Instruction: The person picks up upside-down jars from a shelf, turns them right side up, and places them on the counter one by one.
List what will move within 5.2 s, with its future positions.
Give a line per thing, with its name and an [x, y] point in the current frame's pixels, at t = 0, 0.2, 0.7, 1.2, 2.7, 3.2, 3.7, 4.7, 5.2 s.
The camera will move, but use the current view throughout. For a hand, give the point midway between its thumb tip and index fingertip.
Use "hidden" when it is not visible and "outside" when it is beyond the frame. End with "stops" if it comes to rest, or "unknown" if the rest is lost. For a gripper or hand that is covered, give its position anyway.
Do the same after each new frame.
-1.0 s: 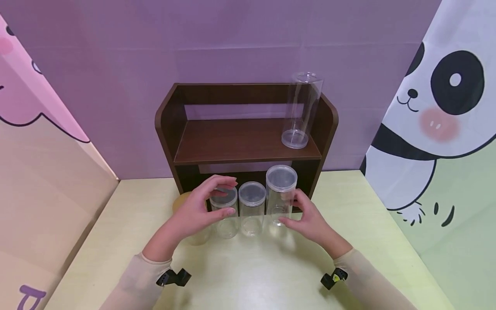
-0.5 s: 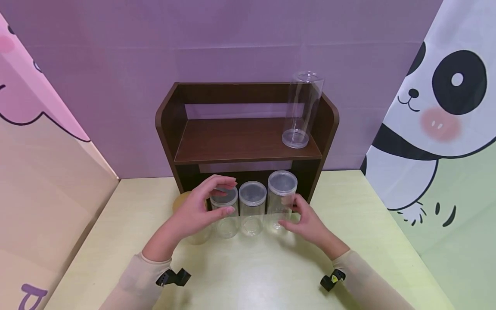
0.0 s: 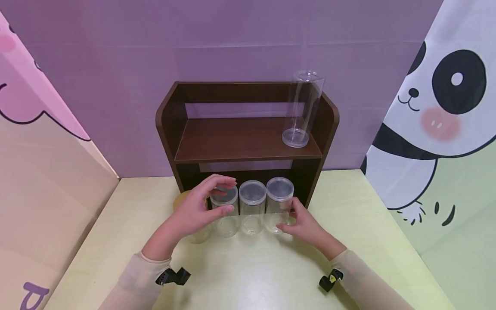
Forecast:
left hand: [228, 195] [228, 195] [228, 196] [226, 197] [168, 168] [169, 158] stops
right hand: [272, 214] [272, 214] [272, 214] [277, 208] [290, 191] [292, 191] [297, 173] [292, 117] [294, 116]

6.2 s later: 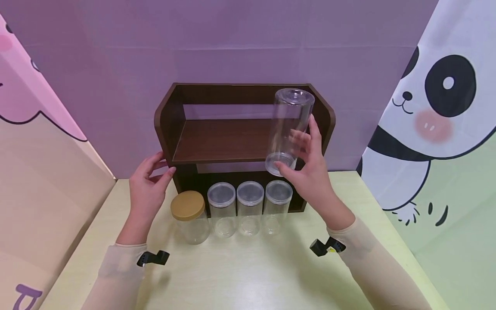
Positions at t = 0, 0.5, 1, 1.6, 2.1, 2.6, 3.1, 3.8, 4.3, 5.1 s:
clear plastic jar with clear lid: [288, 132] [275, 162] [268, 185] [261, 196] [248, 205] [242, 210] [240, 212] [250, 204] [246, 200] [254, 195]
left hand: [167, 160] [167, 160] [166, 160] [162, 161] [222, 180] [238, 190] [223, 192] [210, 203] [205, 199] [216, 205]
right hand: [284, 142] [273, 169] [266, 191] [260, 202] [249, 213] [244, 219] [248, 219] [270, 207] [274, 200] [282, 183]

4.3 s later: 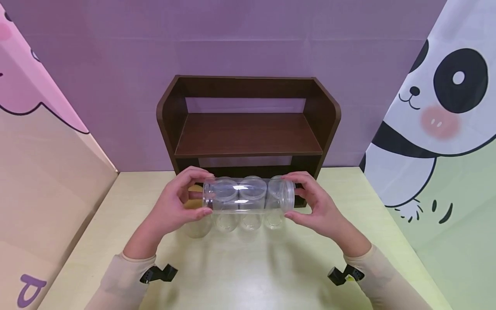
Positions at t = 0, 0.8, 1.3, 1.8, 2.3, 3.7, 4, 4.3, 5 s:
clear plastic jar with clear lid: [249, 195] [257, 191] [268, 196] [272, 207] [269, 215] [312, 192] [310, 192] [309, 194] [304, 201]
left hand: [207, 194] [219, 200] [233, 214] [248, 229] [255, 233] stops
right hand: [277, 196] [286, 179] [287, 176] [278, 185] [268, 193] [310, 170] [310, 171] [309, 175] [301, 185]

